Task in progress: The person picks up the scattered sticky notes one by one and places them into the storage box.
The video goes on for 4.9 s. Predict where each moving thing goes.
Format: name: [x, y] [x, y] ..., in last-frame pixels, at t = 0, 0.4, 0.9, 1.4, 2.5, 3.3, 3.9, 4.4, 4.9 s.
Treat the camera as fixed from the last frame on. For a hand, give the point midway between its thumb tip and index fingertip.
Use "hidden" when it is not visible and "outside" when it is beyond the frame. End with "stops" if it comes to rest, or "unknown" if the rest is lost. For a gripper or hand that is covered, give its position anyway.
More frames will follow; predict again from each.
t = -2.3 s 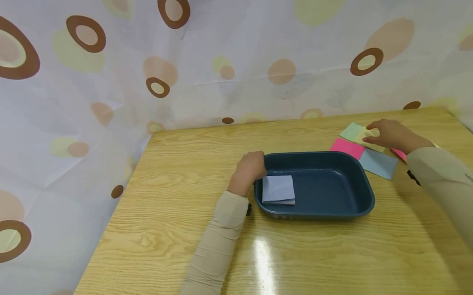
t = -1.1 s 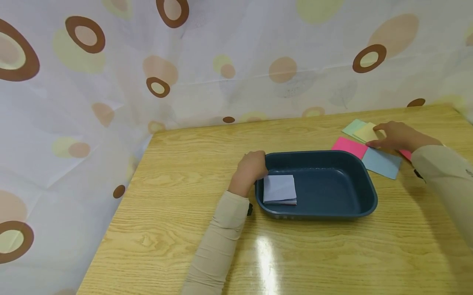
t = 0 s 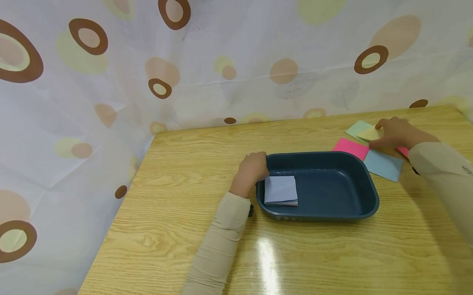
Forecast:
yellow sticky note pad: [373, 134] [374, 128] [356, 123] [323, 150] [311, 193] stops
right hand: [374, 137] [375, 133] [357, 134] [321, 154] [311, 194] [308, 192] [305, 174] [347, 143] [347, 148]

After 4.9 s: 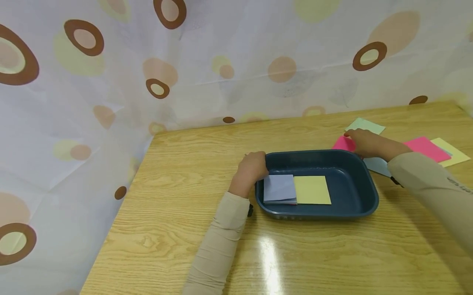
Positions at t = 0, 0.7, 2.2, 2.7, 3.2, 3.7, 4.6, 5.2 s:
pink sticky note pad: [347, 145] [345, 145] [320, 152] [317, 181] [312, 190] stops
right hand: [346, 146] [343, 146] [318, 158] [313, 184] [310, 191] [309, 192] [319, 181] [360, 132]

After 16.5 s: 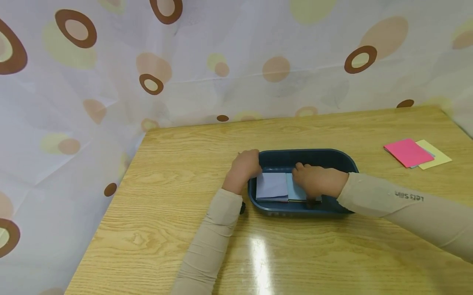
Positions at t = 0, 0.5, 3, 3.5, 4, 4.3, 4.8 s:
pink sticky note pad: [409, 152] [409, 152] hidden hidden [397, 138] [382, 132] [347, 136]

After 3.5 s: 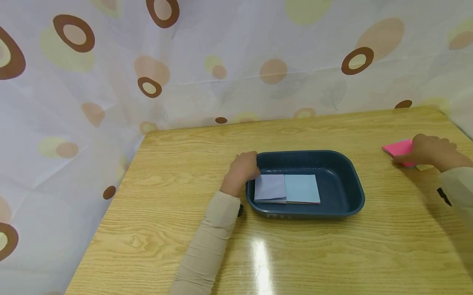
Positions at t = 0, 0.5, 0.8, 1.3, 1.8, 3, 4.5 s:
pink sticky note pad: hidden [394, 138] [379, 133] [344, 137] [309, 162] [299, 185] [298, 189]

